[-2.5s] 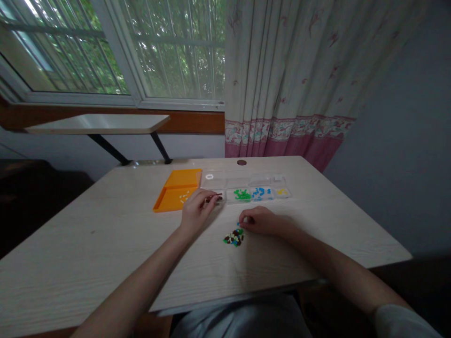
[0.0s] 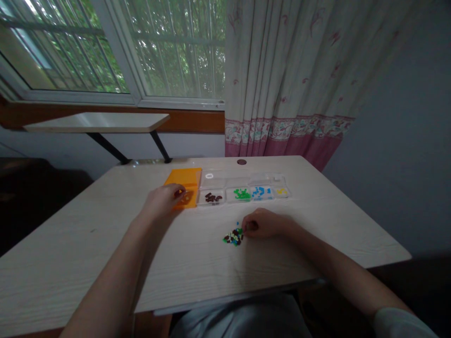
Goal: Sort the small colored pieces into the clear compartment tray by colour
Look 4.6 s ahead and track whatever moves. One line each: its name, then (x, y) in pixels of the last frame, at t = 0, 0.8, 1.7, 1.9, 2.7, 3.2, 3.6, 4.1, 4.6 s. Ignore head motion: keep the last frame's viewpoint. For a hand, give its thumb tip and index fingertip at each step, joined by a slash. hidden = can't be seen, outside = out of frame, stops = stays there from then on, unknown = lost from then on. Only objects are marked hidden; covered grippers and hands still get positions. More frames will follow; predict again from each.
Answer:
small cream piece: hidden (241, 210) (237, 212) (233, 208) (181, 192) hidden hidden hidden hidden
small blue piece: (237, 223) (237, 223) (237, 223) (237, 223) (239, 223) (240, 223) (238, 217) (238, 215) (250, 199)
left hand: (184, 194)/(184, 193) (228, 211)/(231, 211) (234, 214)/(235, 214) (229, 210)/(230, 209) (185, 194)/(184, 194) (186, 191)/(184, 190) (233, 219)/(235, 218) (233, 217)/(235, 217) (232, 232)/(235, 233)
right hand: (250, 234)/(246, 235) (241, 213)/(241, 213) (239, 214)/(238, 214) (240, 217)/(239, 217) (244, 224)/(240, 224) (245, 223)/(242, 222) (239, 216)/(240, 219) (239, 219)/(239, 217) (249, 203)/(248, 201)

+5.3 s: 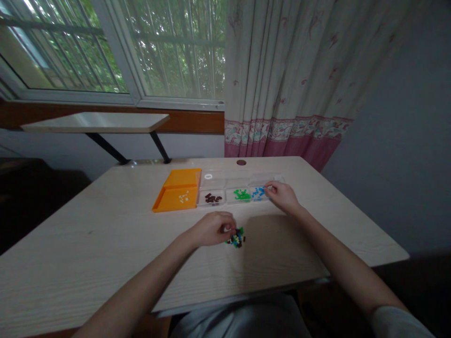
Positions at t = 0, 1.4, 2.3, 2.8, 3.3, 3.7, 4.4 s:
small brown piece: (233, 231) (224, 204) (211, 193) hidden hidden hidden hidden
small green piece: hidden (241, 229) (239, 223) (237, 214) (237, 214) (230, 208) (231, 195)
left hand: (232, 232)/(234, 234) (221, 208)/(223, 205) (209, 197)/(208, 194) (233, 218)/(233, 214) (234, 218)/(234, 214) (227, 211)/(228, 207) (229, 195)/(229, 195)
right hand: (266, 189)/(265, 189) (244, 235)/(241, 230) (243, 223)/(242, 224) (238, 212)/(239, 217) (237, 211)/(239, 216) (249, 225)/(244, 225) (249, 224)/(243, 225)

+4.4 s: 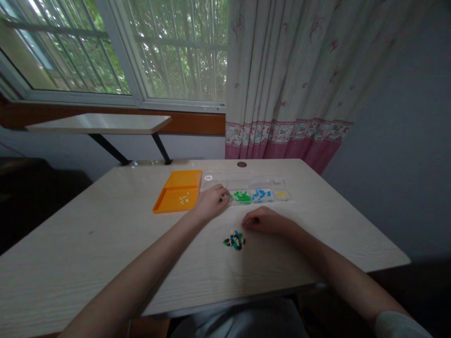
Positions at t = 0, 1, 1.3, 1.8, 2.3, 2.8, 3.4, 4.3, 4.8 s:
small green piece: hidden (238, 218) (238, 216) (249, 200) (249, 193) hidden hidden hidden hidden
small cream piece: hidden hidden hidden hidden (232, 232) (232, 232) (237, 216) (231, 209) (186, 194)
left hand: (229, 197)/(229, 197) (236, 222)/(236, 222) (234, 222)/(235, 222) (226, 233)/(233, 232) (225, 232)/(232, 233) (229, 233)/(233, 233) (237, 219)/(237, 220) (228, 213)/(230, 210) (189, 194)/(188, 192)
right hand: (249, 227)/(243, 227) (239, 219)/(239, 218) (241, 216)/(240, 215) (251, 203)/(249, 202) (251, 195)/(250, 194) (244, 213)/(242, 212) (240, 219)/(238, 218) (241, 231)/(240, 230) (245, 226)/(243, 226)

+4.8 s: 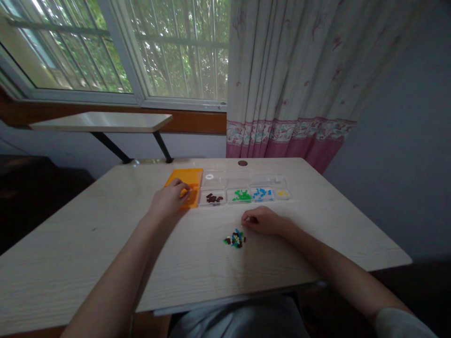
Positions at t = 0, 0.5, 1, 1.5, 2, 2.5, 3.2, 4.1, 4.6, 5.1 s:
small cream piece: hidden (243, 222) (238, 216) (236, 216) (223, 203) (214, 198) (188, 193) hidden hidden hidden
small green piece: hidden hidden hidden hidden hidden hidden hidden (237, 219) (236, 217) (250, 201)
left hand: (190, 192)/(189, 191) (204, 197)/(205, 197) (236, 218)/(237, 218) (233, 216)/(234, 216) (221, 206)/(222, 205) (213, 200)/(213, 200) (190, 196)/(189, 197) (234, 221)/(235, 217) (234, 220)/(234, 217) (234, 224)/(237, 224)
right hand: (246, 224)/(244, 224) (245, 224)/(243, 224) (241, 218)/(240, 217) (241, 220)/(241, 219) (247, 235)/(242, 233) (248, 235)/(242, 233) (247, 235)/(242, 233) (239, 219)/(239, 220) (240, 220)/(237, 217) (250, 204)/(248, 201)

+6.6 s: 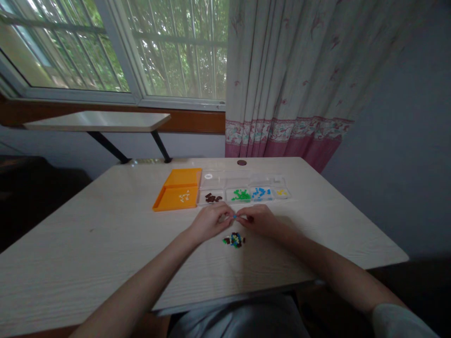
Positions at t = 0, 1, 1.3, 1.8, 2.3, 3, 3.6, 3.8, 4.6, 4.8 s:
small blue piece: (235, 216) (253, 197) (263, 189) hidden hidden hidden hidden hidden hidden hidden
small brown piece: hidden hidden hidden (232, 231) (232, 229) (236, 222) (237, 219) (237, 219) (231, 205) (229, 204)
left hand: (231, 218)/(233, 218) (234, 230)/(235, 231) (234, 229)/(234, 231) (232, 226)/(233, 229) (230, 228)/(233, 228) (231, 224)/(234, 225) (234, 221)/(234, 221) (234, 221)/(235, 221) (227, 209)/(229, 207) (226, 207)/(227, 205)
right hand: (239, 220)/(237, 218) (255, 198)/(252, 197) (265, 190)/(263, 189) (258, 199)/(255, 198) (245, 218)/(242, 218) (241, 224)/(238, 226) (241, 222)/(240, 224) (242, 222)/(239, 223) (245, 233)/(236, 234) (244, 230)/(238, 230)

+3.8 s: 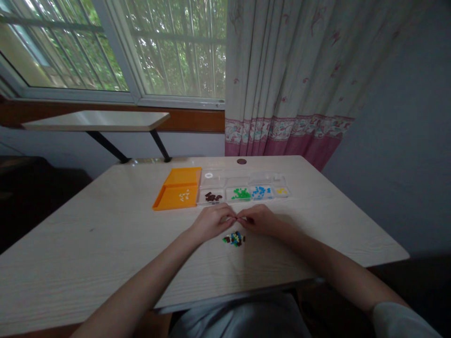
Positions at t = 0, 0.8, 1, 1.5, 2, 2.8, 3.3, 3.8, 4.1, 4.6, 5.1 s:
small brown piece: (237, 218) (231, 204) (229, 202) (207, 194) (204, 196) (200, 201) stops
small cream piece: hidden hidden hidden (239, 221) (240, 218) (237, 216) (237, 214) (228, 204) (228, 203) (181, 194) (181, 194)
left hand: (234, 220)/(235, 220) (227, 208)/(229, 206) (226, 205)/(227, 204) (206, 195)/(204, 195) (219, 206)/(220, 206) (239, 219)/(238, 222) (234, 215)/(234, 216) (225, 207)/(226, 206) (225, 206)/(226, 206) (179, 197)/(178, 199) (178, 198)/(177, 198)
right hand: (242, 220)/(239, 222) (245, 231)/(237, 233) (244, 229)/(238, 228) (245, 223)/(240, 222) (246, 221)/(241, 219) (243, 219)/(238, 217) (244, 218)/(239, 216) (245, 236)/(241, 233) (244, 235)/(242, 234) (246, 223)/(243, 224) (248, 221)/(245, 222)

